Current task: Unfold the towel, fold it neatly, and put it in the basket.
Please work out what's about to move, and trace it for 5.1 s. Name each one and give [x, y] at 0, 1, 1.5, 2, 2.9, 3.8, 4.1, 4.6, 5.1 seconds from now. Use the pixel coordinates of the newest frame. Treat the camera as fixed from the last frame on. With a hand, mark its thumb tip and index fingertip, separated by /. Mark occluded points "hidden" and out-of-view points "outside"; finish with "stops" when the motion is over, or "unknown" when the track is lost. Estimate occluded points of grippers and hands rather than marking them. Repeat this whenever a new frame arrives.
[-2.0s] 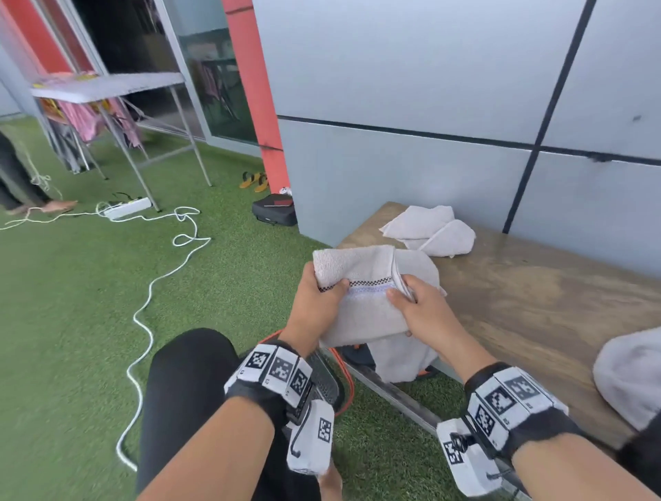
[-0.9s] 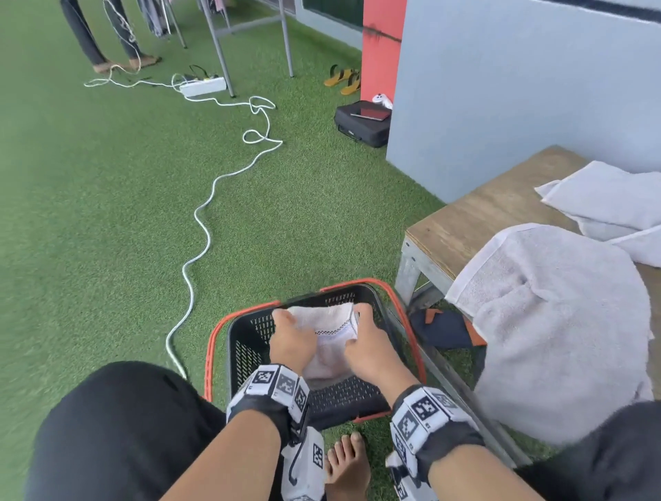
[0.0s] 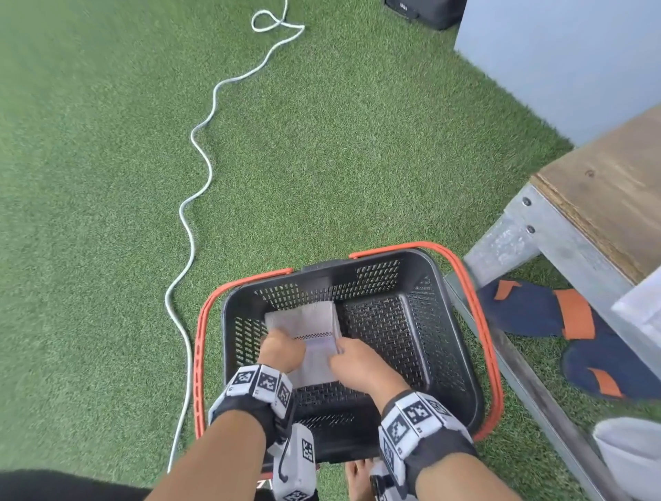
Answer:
folded white towel with checkered stripe: [307, 341] [292, 408] outside hidden hidden hidden hidden hidden hidden
white towel with checkered stripe: [642, 315] [642, 315] outside outside outside outside outside outside outside
left hand: [290, 346]/[280, 338] [547, 282]/[534, 293] outside unknown
right hand: [336, 360]/[330, 347] outside outside unknown

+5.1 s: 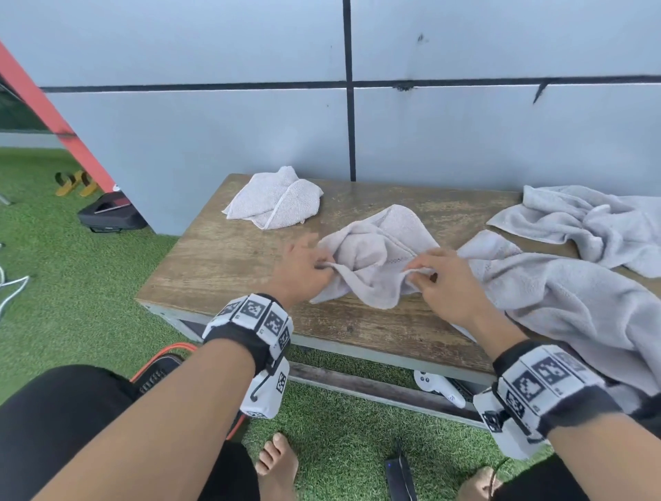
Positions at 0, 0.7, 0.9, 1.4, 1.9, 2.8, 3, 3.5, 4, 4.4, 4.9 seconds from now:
white towel with checkered stripe: [376, 256] [373, 270] [391, 186] [412, 120] [409, 124] [394, 208] [392, 212] [397, 234] [394, 284] [396, 268] [396, 246]
left hand: [331, 272]/[336, 279] [358, 280]/[344, 287] [381, 175]/[365, 187] [343, 72]/[346, 82] [347, 85]/[351, 92] [306, 227]/[305, 232] [300, 216]/[301, 223] [293, 222]/[292, 233] [291, 274]/[287, 286] [311, 216]/[308, 228] [332, 176]/[330, 186]
right hand: [410, 277]/[403, 276] [399, 291]/[403, 302] [421, 189]/[423, 198] [484, 60]/[482, 66] [494, 76]/[491, 86] [501, 235]/[508, 248] [514, 240]/[508, 247] [535, 234]/[529, 235] [524, 277]/[520, 289] [498, 214]/[495, 222] [460, 172]/[456, 177]

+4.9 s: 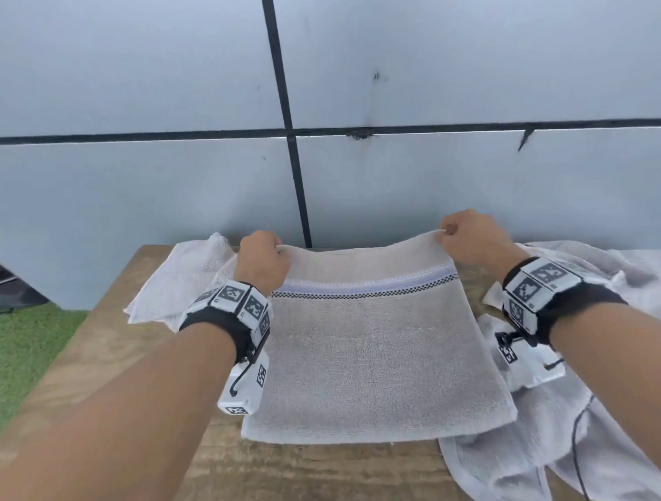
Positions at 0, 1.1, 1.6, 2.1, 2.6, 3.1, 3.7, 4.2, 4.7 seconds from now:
white towel with checkered stripe: [372, 341] [331, 407] [332, 411] [330, 412] [327, 417] [327, 415] [326, 413] [327, 412] [411, 442]
left hand: [278, 251]/[277, 263] [441, 435]/[434, 416] [433, 432]/[424, 432] [439, 425]/[438, 421] [426, 408]/[420, 409] [423, 410]/[408, 416] [422, 411]/[406, 422] [426, 412]/[408, 425] [384, 422]/[363, 429]
right hand: [441, 236]/[437, 242] [460, 440]/[436, 425] [455, 419]/[441, 408] [451, 398]/[442, 403] [445, 400]/[436, 399] [442, 405]/[432, 405] [440, 405]/[427, 404] [431, 417]/[425, 411] [499, 389]/[495, 393]

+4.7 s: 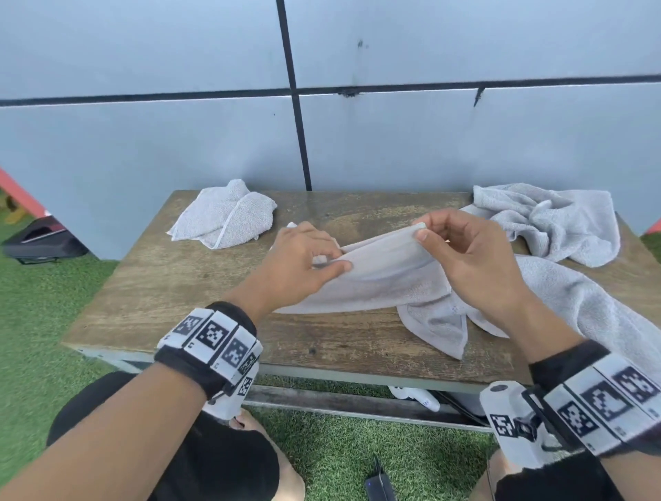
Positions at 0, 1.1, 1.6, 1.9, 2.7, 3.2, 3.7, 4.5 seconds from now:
white towel with checkered stripe: [367, 272] [364, 278] [361, 275] [337, 249] [304, 297] [306, 321] [304, 300] [309, 299]
left hand: [352, 266]/[339, 274] [261, 284]/[267, 294] [254, 271]/[254, 264] [216, 196]/[221, 198] [194, 276]/[192, 285] [206, 301]/[205, 310] [220, 274]/[216, 282] [228, 273]/[225, 273]
right hand: [418, 230]/[414, 231] [463, 225]/[460, 231] [463, 222]/[459, 225] [455, 160]/[452, 164] [431, 277]/[432, 288] [406, 267]/[408, 279] [381, 247]/[385, 256] [379, 248]/[376, 249]

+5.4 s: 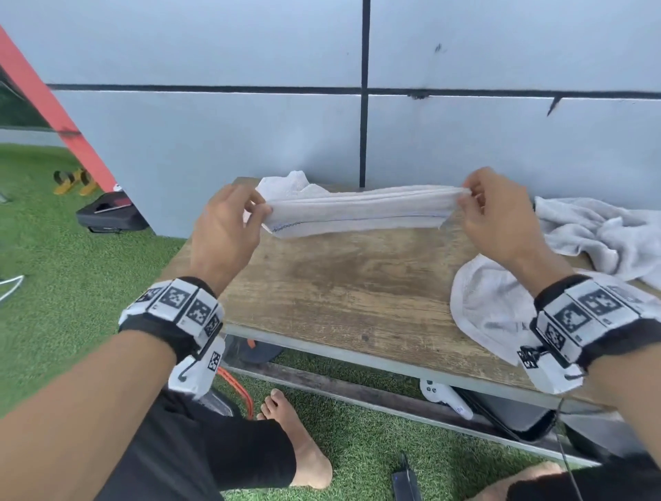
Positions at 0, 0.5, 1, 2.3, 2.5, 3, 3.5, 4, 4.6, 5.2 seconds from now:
white towel with checkered stripe: [362, 210] [365, 285] [364, 288] [365, 286] [365, 286] [365, 286] [365, 286] [366, 285] [371, 309] [371, 306]
left hand: [264, 205]/[260, 206] [285, 300]/[272, 302] [272, 293]/[267, 298] [364, 279]/[358, 254] [363, 280]/[357, 253] [342, 279]/[330, 252] [321, 282]/[305, 255] [320, 282]/[301, 257] [321, 313]/[314, 322] [300, 353]/[327, 312]
right hand: [466, 193]/[465, 189] [460, 295]/[471, 310] [464, 282]/[475, 294] [372, 281]/[368, 258] [373, 282]/[371, 257] [385, 279]/[394, 250] [402, 278]/[420, 251] [387, 301]/[397, 301] [410, 317]/[403, 299] [417, 340]/[393, 301]

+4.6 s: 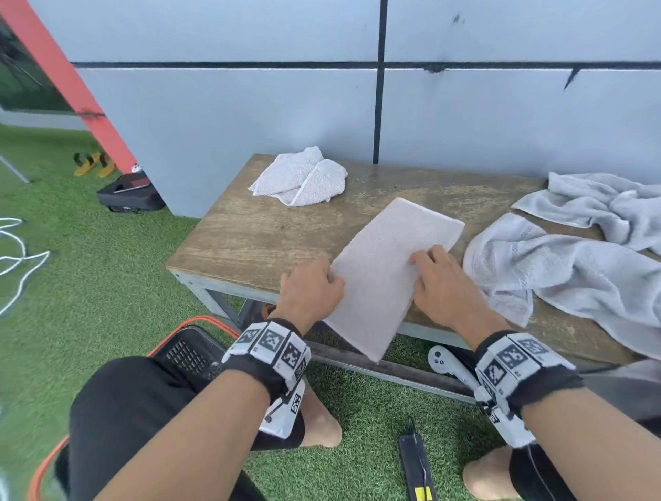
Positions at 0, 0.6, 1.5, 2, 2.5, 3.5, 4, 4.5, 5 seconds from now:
white towel with checkered stripe: [384, 274] [384, 271] [382, 260] [372, 267] [378, 257] stops
left hand: [336, 276]/[330, 284] [316, 313]/[342, 275] [335, 265]/[344, 275] [335, 245]/[330, 273] [344, 227]/[335, 248] [348, 217]/[337, 244] [376, 247]/[370, 224] [367, 239]/[358, 215] [366, 251]/[360, 228]
right hand: [421, 281]/[415, 266] [428, 304]/[405, 267] [410, 302]/[404, 293] [400, 254]/[414, 280] [407, 237]/[421, 259] [412, 226]/[419, 254] [383, 245]/[383, 226] [386, 242]/[392, 228] [376, 254]/[378, 231]

